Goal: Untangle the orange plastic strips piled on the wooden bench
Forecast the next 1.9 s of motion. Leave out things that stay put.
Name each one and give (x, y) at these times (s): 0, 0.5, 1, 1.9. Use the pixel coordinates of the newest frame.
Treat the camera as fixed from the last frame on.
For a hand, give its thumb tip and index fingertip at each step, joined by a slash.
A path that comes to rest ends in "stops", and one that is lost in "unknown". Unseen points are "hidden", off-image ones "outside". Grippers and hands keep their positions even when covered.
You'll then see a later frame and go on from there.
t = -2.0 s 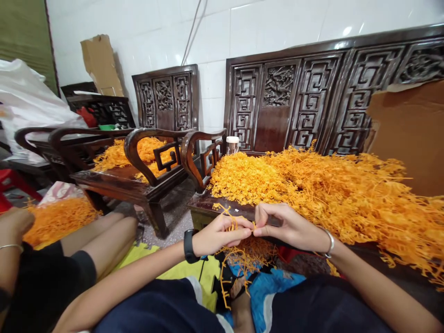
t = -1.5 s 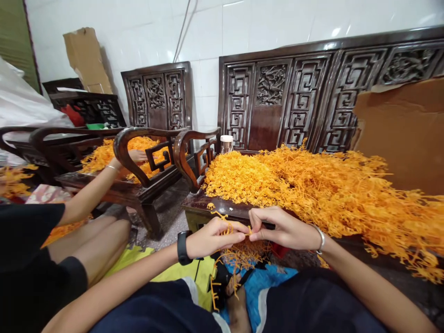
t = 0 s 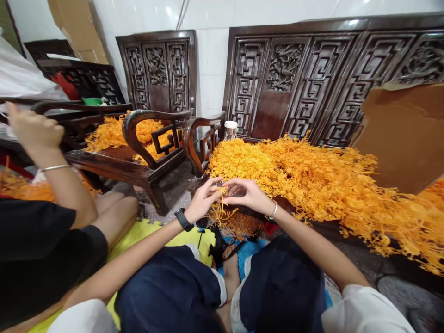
thin orange plastic sprig, mostly stripped: (221, 207) (235, 222) (239, 230) (213, 208)
left hand: (225, 192)/(224, 180) (236, 211)/(236, 215) (235, 224)/(230, 235) (217, 188)/(219, 185)
right hand: (225, 206)/(222, 189) (241, 211)/(243, 214) (269, 227)/(272, 233) (243, 159)/(240, 158)

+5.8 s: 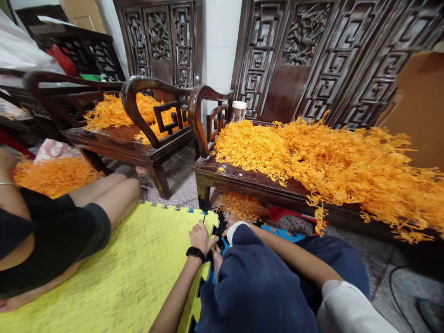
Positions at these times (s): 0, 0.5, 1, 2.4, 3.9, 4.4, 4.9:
black pouch with strap: (220, 229) (220, 228) hidden (193, 222) (195, 213) (184, 222) hidden
left hand: (215, 234)/(202, 224) (212, 232)/(203, 220) (213, 233)/(203, 223) (174, 220)/(173, 223) unknown

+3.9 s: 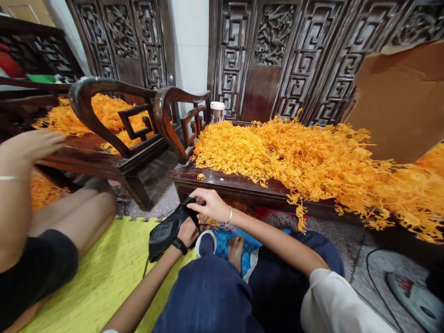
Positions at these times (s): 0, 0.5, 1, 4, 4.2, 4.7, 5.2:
right hand: (189, 206)/(190, 205) (185, 227)/(186, 225) (213, 233)/(202, 221) (233, 229)/(227, 217) (244, 225)/(231, 215) (317, 140)/(312, 142) (288, 167)/(285, 161)

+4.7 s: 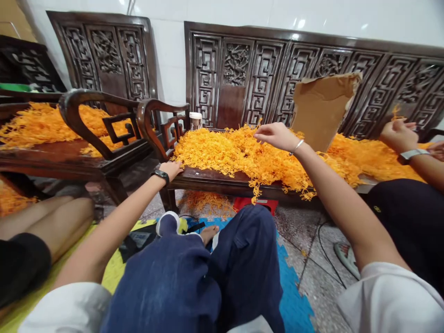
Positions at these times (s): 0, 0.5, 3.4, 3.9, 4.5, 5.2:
leafy orange plastic sprig: hidden hidden hidden (214, 187) (171, 203) (179, 214)
left hand: (184, 169)/(179, 167) (188, 157)/(183, 155) (231, 119)/(229, 110) (193, 136)/(201, 136) (205, 159)/(207, 174) (212, 187)/(211, 201)
right hand: (255, 137)/(255, 139) (247, 160)/(246, 156) unknown

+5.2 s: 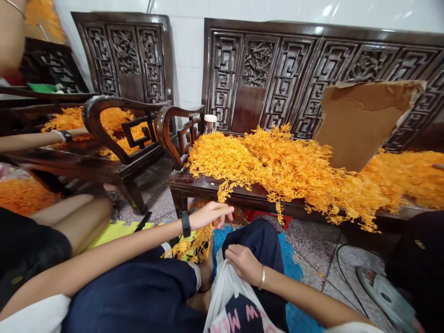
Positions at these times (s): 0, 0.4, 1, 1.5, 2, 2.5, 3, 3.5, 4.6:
leafy orange plastic sprig: (198, 236) (196, 228) (225, 218) (219, 212) (205, 224) (213, 223) (203, 219) (205, 222) (226, 225)
left hand: (233, 207)/(230, 222) (230, 196)/(231, 213) (238, 180)/(232, 191) (230, 184)/(231, 184) (223, 183)/(224, 187) (232, 198)/(232, 205) (220, 191)/(222, 192) (228, 186)/(223, 191) (244, 177)/(248, 184)
right hand: (229, 268)/(226, 268) (247, 190)/(244, 187) (261, 159)/(268, 160) (238, 132)/(241, 125) (229, 171)/(223, 174) (233, 193)/(232, 195) (266, 139)/(271, 132) (230, 167)/(223, 168) (253, 161)/(256, 161)

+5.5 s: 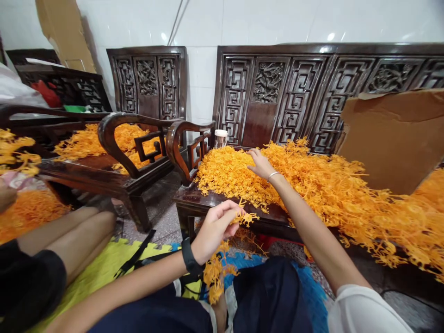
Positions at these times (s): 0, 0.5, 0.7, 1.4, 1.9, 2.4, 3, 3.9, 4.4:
leafy orange plastic sprig: (219, 257) (216, 260) (218, 261) (208, 262) (223, 261) (219, 262) (204, 267) (222, 245) (222, 257)
left hand: (242, 210)/(243, 217) (237, 206)/(238, 215) (239, 209)/(240, 216) (234, 212)/(234, 218) (230, 214)/(229, 218) (238, 211)/(235, 215) (238, 211)/(238, 217) (234, 210)/(231, 203) (232, 207)/(227, 198)
right hand: (247, 162)/(247, 153) (246, 211)/(244, 210) (246, 223)/(249, 224) (286, 185)/(289, 180) (247, 159)/(248, 153) (238, 225)/(242, 214) (295, 176)/(302, 173) (234, 229)/(224, 223) (223, 237)/(222, 231)

